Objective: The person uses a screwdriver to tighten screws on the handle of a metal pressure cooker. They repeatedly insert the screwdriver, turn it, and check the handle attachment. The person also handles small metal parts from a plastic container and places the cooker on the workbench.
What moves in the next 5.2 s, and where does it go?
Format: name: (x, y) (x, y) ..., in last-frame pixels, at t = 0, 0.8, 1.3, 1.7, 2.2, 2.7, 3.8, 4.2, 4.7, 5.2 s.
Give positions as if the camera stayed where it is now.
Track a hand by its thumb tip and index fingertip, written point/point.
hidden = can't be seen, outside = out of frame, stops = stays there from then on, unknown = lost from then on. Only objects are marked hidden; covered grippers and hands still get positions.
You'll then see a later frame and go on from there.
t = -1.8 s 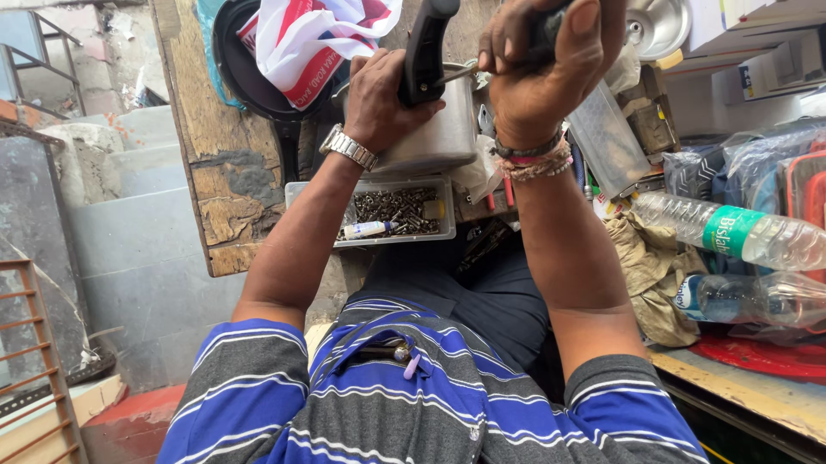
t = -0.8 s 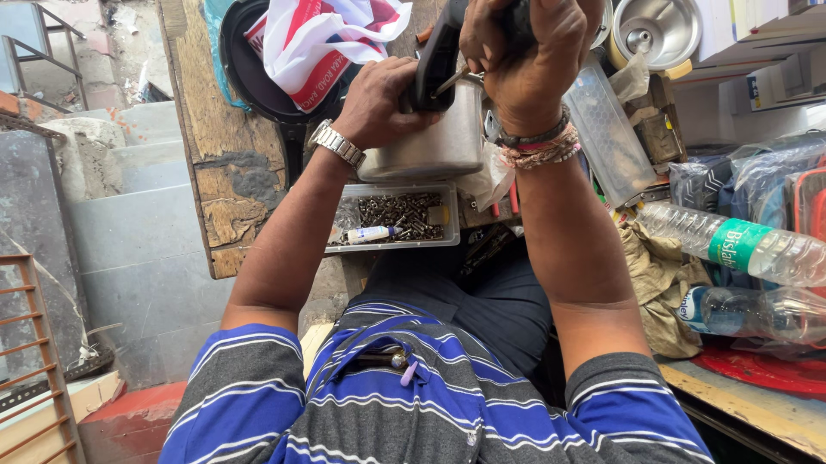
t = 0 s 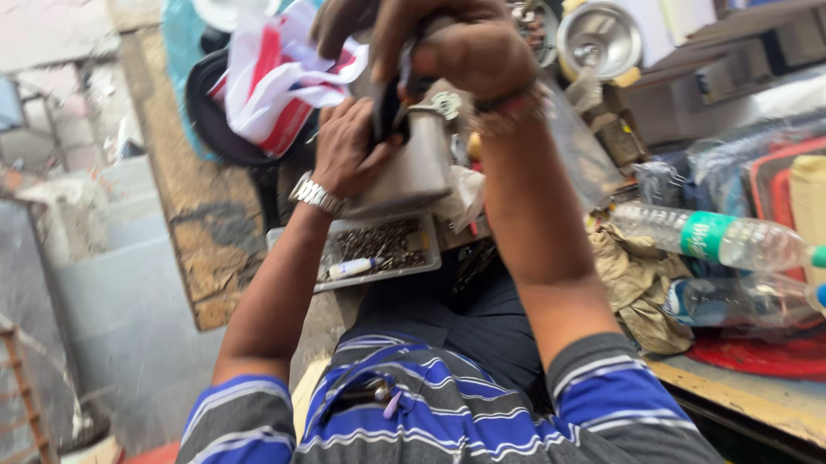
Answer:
metal pressure cooker with black handle: (407, 161) (385, 193) (406, 168) (401, 166) (408, 171) (405, 176) (412, 172) (413, 168) (412, 172) (401, 184)
black-handled screwdriver: (416, 67) (405, 71) (440, 72) (422, 75) (414, 41) (411, 38) (436, 60) (436, 67) (467, 29) (455, 29)
left hand: (400, 143)/(386, 113) (387, 157)/(386, 127) (410, 151)/(387, 113) (405, 153)/(388, 115) (406, 143)/(384, 116) (406, 145)/(388, 112) (416, 152)/(395, 111) (411, 144)/(394, 116) (405, 146)/(388, 120) (400, 154)/(387, 116)
right hand: (420, 46)/(380, 53) (359, 70)/(362, 72) (484, 4)/(462, 46) (486, 10)/(454, 51) (385, 93)/(386, 80) (378, 70)/(378, 66) (445, 84)/(426, 94) (493, 51)/(428, 79) (417, 67)/(410, 64) (394, 56)/(398, 60)

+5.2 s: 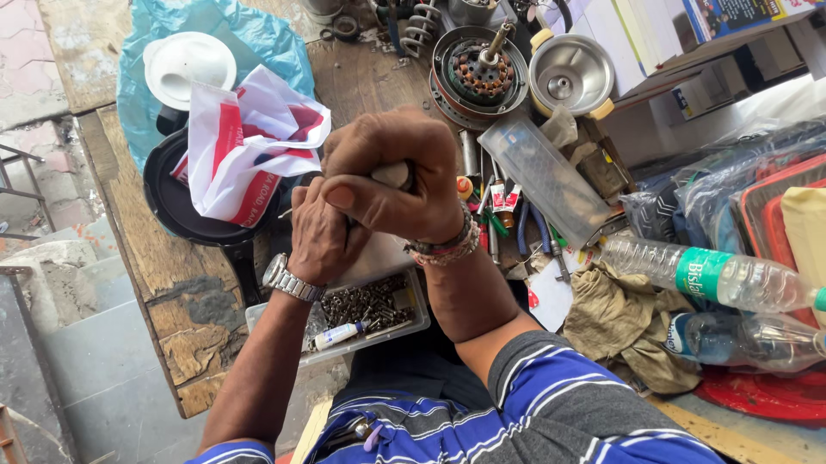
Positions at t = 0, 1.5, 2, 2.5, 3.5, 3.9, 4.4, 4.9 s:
metal pressure cooker with black handle: (377, 255) (374, 247) (376, 264) (347, 145) (363, 108) (369, 124) (394, 202) (408, 244)
black-handled screwdriver: (391, 175) (527, 232) (521, 237) stops
left hand: (374, 224)/(355, 187) (286, 230)/(303, 171) (326, 245)/(344, 230) (319, 258)/(327, 257) (349, 188)/(350, 196) (352, 204)/(358, 210) (335, 208)/(352, 204) (373, 265)/(378, 224)
right hand: (332, 192)/(341, 186) (536, 238)/(550, 226) (521, 274)/(547, 250) (519, 339)/(547, 319) (506, 344)/(521, 321) (508, 342)/(522, 322) (506, 343)/(510, 329) (508, 343)/(511, 330)

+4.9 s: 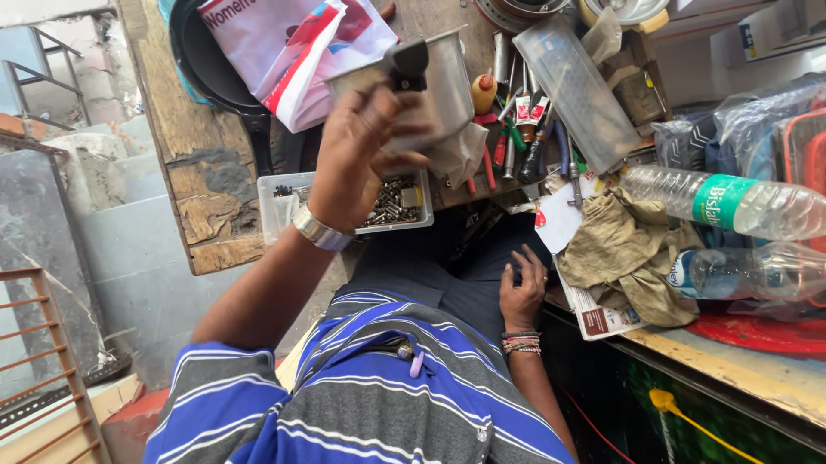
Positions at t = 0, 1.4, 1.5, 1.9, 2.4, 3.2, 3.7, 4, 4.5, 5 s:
metal pressure cooker with black handle: (419, 97) (404, 103) (400, 104) (398, 107) (397, 106) (402, 109) (401, 111) (390, 119) (387, 146) (402, 111)
black-handled screwdriver: (537, 144) (589, 61) (556, 29) outside outside outside outside outside outside outside
left hand: (382, 103)/(393, 78) (402, 80)/(368, 50) (407, 78)/(370, 49) (407, 77)/(372, 44) (394, 70)/(373, 47) (391, 77)/(370, 54) (393, 74)/(369, 48) (390, 81)/(370, 42) (387, 110)/(378, 75) (392, 79)/(368, 47)
right hand: (508, 264)/(513, 251) (612, 26)/(647, 3) outside outside outside outside outside outside outside outside

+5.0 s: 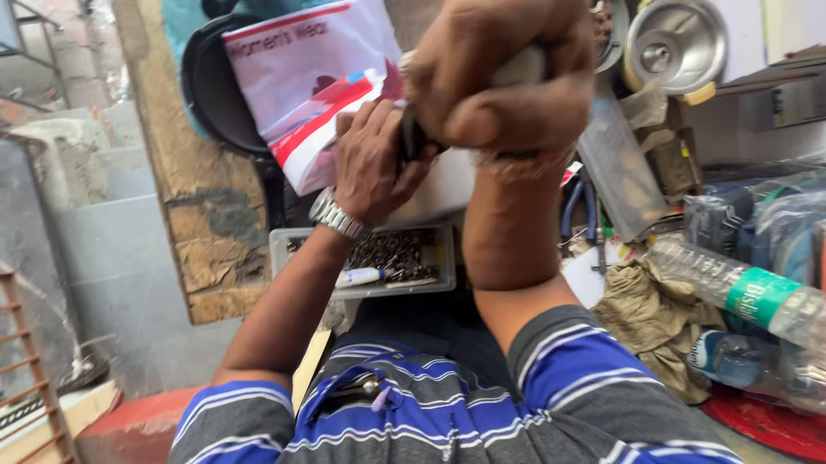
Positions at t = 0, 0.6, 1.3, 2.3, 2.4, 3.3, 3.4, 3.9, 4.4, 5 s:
metal pressure cooker with black handle: (439, 187) (443, 194) (439, 181) (451, 174) (446, 185) (452, 229) (463, 252) (433, 176) (458, 87) (480, 60)
black-handled screwdriver: (514, 71) (525, 62) (533, 48) (505, 68) (524, 89) (563, 205) (556, 192) stops
left hand: (430, 152)/(407, 116) (434, 150)/(414, 116) (432, 158)/(414, 126) (437, 158)/(404, 128) (444, 161)/(404, 122) (360, 74)/(417, 72) (383, 105)/(435, 110) (364, 221)/(370, 207) (390, 150)/(391, 167) (440, 81)/(432, 107)
right hand: (475, 124)/(477, 116) (522, 113)/(494, 114) (505, 116)/(486, 106) outside (585, 52)/(612, 34) (538, 229)/(592, 210) (544, 237)/(598, 221) (534, 326)/(573, 314) (523, 323)/(549, 306) (519, 321)/(537, 302)

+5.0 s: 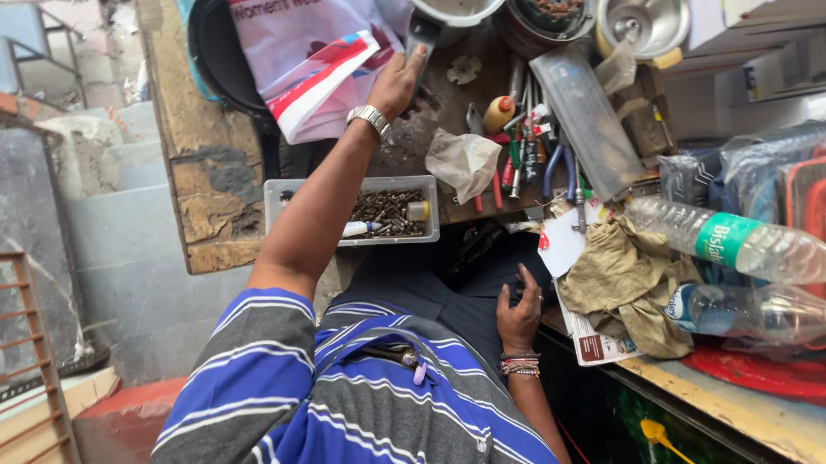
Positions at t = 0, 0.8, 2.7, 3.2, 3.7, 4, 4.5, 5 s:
metal pressure cooker with black handle: (454, 9) (434, 92) stops
white and red printed bag: (310, 62) (318, 52) hidden hidden outside hidden hidden hidden
black round pan with handle: (223, 62) (226, 51) hidden hidden outside outside hidden hidden
clear plastic container of screws: (352, 211) (352, 211) (352, 211) (352, 211) (352, 211) (352, 212) (330, 175) (317, 166)
loose black plastic handle: hidden hidden hidden hidden hidden (311, 128) (311, 128) (310, 110)
left hand: (424, 44)/(418, 71) (285, 79)/(263, 94) unknown

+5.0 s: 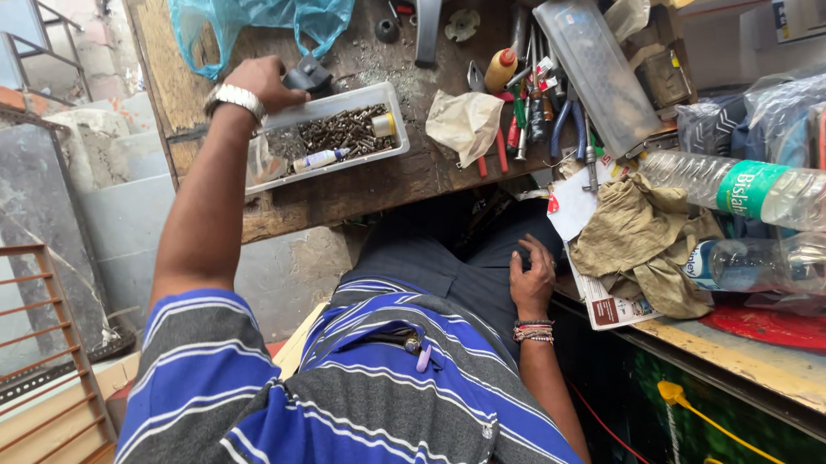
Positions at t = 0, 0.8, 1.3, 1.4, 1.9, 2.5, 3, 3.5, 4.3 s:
small crumpled plastic pouch: (463, 124) (463, 124) (474, 114) (449, 116) (310, 131) (295, 135) stops
loose black plastic handle: (302, 77) (398, 29) (386, 37) stops
small metal screw: hidden hidden hidden hidden (464, 133) (454, 122) (445, 112) (364, 112) (395, 97)
small metal nut: hidden hidden hidden (459, 164) (459, 164) hidden hidden (388, 119) (400, 97)
left hand: (315, 98)/(286, 73) (409, 52)/(389, 19) (466, 151)/(487, 120) (471, 121)/(475, 111) (316, 136)/(321, 126) (473, 129)/(468, 124) (442, 117)/(439, 90) (352, 100)/(349, 102) (395, 97)/(389, 100)
right hand: (515, 246)/(520, 235) (514, 245)/(519, 235) (511, 244)/(516, 234) (514, 247)/(518, 236) (489, 132)/(480, 118) (457, 160)/(460, 148) (454, 162)/(451, 162) (392, 124)/(395, 117) (397, 96)/(397, 87)

